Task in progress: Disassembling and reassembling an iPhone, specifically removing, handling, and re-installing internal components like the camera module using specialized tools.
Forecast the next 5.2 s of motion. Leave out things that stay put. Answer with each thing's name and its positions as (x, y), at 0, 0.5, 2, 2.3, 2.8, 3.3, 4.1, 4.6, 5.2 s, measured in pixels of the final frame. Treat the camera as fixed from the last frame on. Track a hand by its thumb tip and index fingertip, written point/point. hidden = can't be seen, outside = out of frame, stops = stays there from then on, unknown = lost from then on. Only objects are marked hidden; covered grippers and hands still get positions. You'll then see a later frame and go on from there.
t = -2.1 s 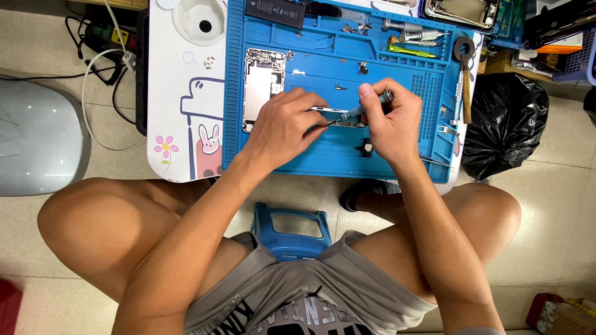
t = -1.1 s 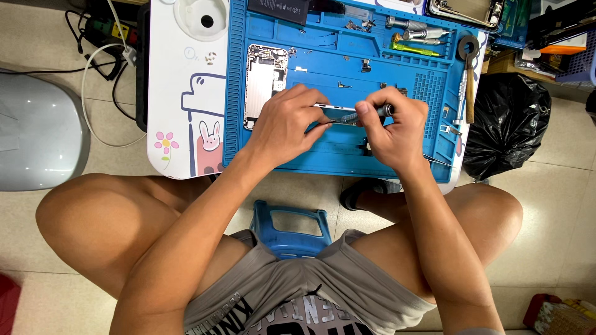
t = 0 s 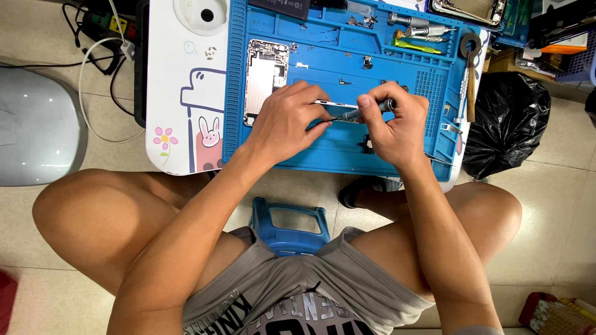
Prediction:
silver iPhone rear housing: (345, 112) (344, 111) (334, 111) stops
blue-gray precision screwdriver: (363, 112) (362, 112) (357, 110) (357, 110) (347, 110) hidden hidden hidden (332, 107)
left hand: (326, 119)/(323, 122) (319, 119)/(319, 122) (317, 107)/(322, 117) (318, 105)/(321, 117) (320, 104)/(320, 117) (312, 99)/(315, 115) (310, 103)/(328, 103) (311, 108)/(328, 102) (313, 109)/(332, 100)
right hand: (362, 92)/(362, 109) (362, 91)/(365, 110) (339, 95)/(348, 112) (339, 95)/(347, 112) (340, 102)/(341, 106) (342, 100)/(341, 101) (339, 107)/(341, 109) (340, 100)/(345, 105) (340, 108)/(351, 109)

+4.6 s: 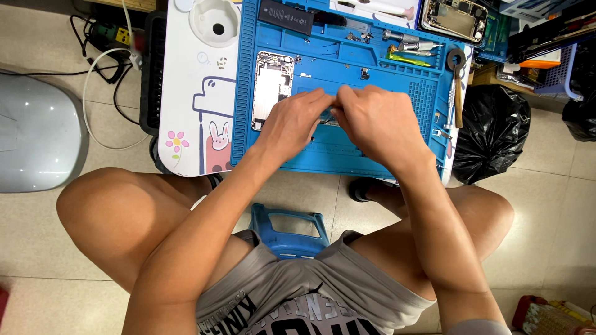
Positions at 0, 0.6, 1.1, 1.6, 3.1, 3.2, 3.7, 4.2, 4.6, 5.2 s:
silver iPhone rear housing: (331, 118) (333, 116) (334, 117) (330, 116) (328, 118) (328, 118) (329, 118) (331, 117) (335, 116) (346, 108)
blue-gray precision screwdriver: hidden (336, 111) (335, 112) (334, 111) (330, 115) (330, 115) (331, 115) (347, 116) (367, 113) (356, 130)
left hand: (315, 113)/(332, 107) (317, 114)/(335, 106) (317, 115)/(336, 107) (316, 113)/(335, 107) (312, 113)/(332, 110) (312, 113)/(331, 110) (300, 116)/(328, 112) (298, 116)/(325, 114) (297, 120)/(330, 105) (313, 117)/(330, 84)
right hand: (343, 105)/(347, 110) (343, 112)/(353, 113) (346, 109)/(355, 113) (346, 109)/(355, 113) (340, 114)/(348, 113) (343, 112)/(349, 112) (342, 113)/(346, 110) (345, 119)/(348, 111) (360, 112)/(369, 109) (339, 133)/(344, 123)

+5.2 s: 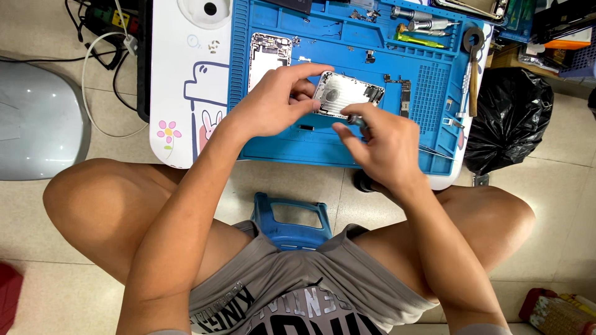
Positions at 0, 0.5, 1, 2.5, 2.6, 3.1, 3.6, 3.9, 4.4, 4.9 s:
silver iPhone rear housing: (347, 97) (348, 98) (353, 99) (361, 86) (361, 86) (360, 88) (359, 91) (359, 91) (360, 93) (383, 83)
blue-gray precision screwdriver: (358, 121) (332, 114) (331, 116) (371, 109) (371, 111) (369, 117) (370, 117) (371, 116) (370, 120) (360, 122)
left hand: (312, 106)/(330, 70) (317, 100)/(329, 76) (316, 98)/(329, 80) (352, 114)/(360, 78) (350, 116)/(360, 82) (344, 122)/(352, 97) (346, 122)/(356, 87) (347, 125)/(351, 94) (343, 126)/(348, 95) (342, 100)/(351, 71)
right hand: (339, 124)/(344, 113) (328, 121)/(326, 107) (328, 121)/(329, 111) (345, 114)/(348, 108) (348, 116)/(348, 112) (348, 121)/(347, 117) (342, 122)/(346, 118) (343, 123)/(346, 119) (346, 125)/(345, 121) (369, 110)/(348, 111)

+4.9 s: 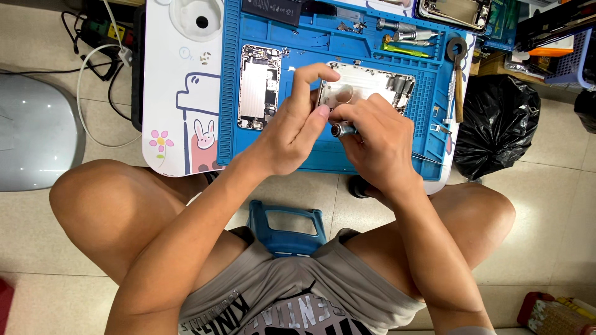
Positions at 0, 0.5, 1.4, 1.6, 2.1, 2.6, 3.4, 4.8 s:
silver iPhone rear housing: (365, 91) (363, 94) (353, 87) (353, 95) (346, 100) (333, 109) (338, 107) (343, 108)
blue-gray precision screwdriver: (346, 129) (344, 128) (385, 118) (412, 88) (383, 102) (359, 117) (432, 110) (442, 105)
left hand: (327, 108)/(334, 80) (325, 110)/(335, 87) (317, 106)/(322, 79) (319, 112)/(329, 88) (306, 113)/(304, 106) (300, 112)/(329, 87) (296, 110)/(316, 100) (333, 105)/(334, 105)
right hand: (355, 117)/(334, 119) (350, 123)/(334, 118) (358, 96)/(365, 85) (394, 73)/(395, 51) (367, 89)/(362, 85) (348, 104)/(346, 102) (402, 96)/(405, 85) (423, 91)/(424, 91)

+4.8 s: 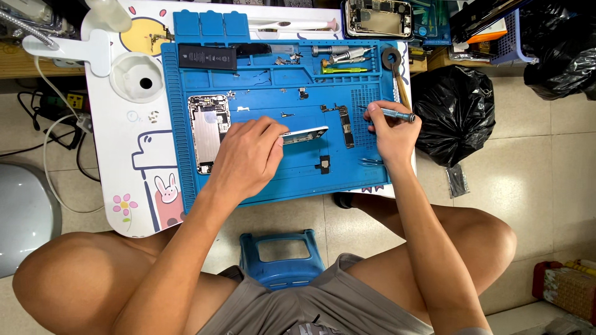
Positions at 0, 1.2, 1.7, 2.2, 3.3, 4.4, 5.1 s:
silver iPhone rear housing: (293, 138) (296, 139) (295, 136) (296, 135) (291, 136) (281, 138) (274, 138)
blue-gray precision screwdriver: (388, 114) (339, 110) (331, 112) (328, 114) (325, 117) (325, 113) (294, 133)
left hand: (281, 138)/(286, 136) (282, 129)/(289, 121) (293, 129)/(292, 123) (285, 125)/(290, 124) (286, 129)/(290, 124) (254, 143)/(261, 127) (251, 139)/(261, 123)
right hand: (368, 104)/(369, 104) (326, 98)/(318, 108) (317, 101)/(313, 114) (317, 102)/(311, 114) (307, 108)/(305, 119) (305, 106)/(307, 109) (280, 133)/(279, 133)

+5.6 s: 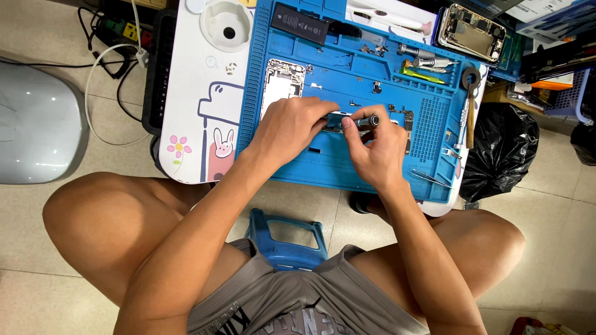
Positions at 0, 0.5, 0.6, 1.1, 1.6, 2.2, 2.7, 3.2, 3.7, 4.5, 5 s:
blue-gray precision screwdriver: (359, 123) (359, 123) (359, 122) (358, 122) (356, 122) (349, 127) (345, 118) (351, 115) (349, 110) hidden hidden
left hand: (322, 119)/(337, 107) (322, 119)/(337, 107) (323, 119)/(337, 107) (322, 119)/(336, 107) (323, 123)/(335, 109) (317, 124)/(335, 116) (312, 127)/(336, 112) (311, 127)/(330, 116) (308, 130)/(329, 116) (305, 129)/(328, 116) (307, 128)/(328, 109)
right hand: (348, 118)/(354, 120) (350, 117)/(354, 119) (350, 117)/(354, 119) (349, 118)/(353, 118) (344, 119)/(351, 119) (338, 123)/(341, 126) (339, 119)/(339, 113) (343, 110)/(348, 113) (344, 109)/(344, 102) stops

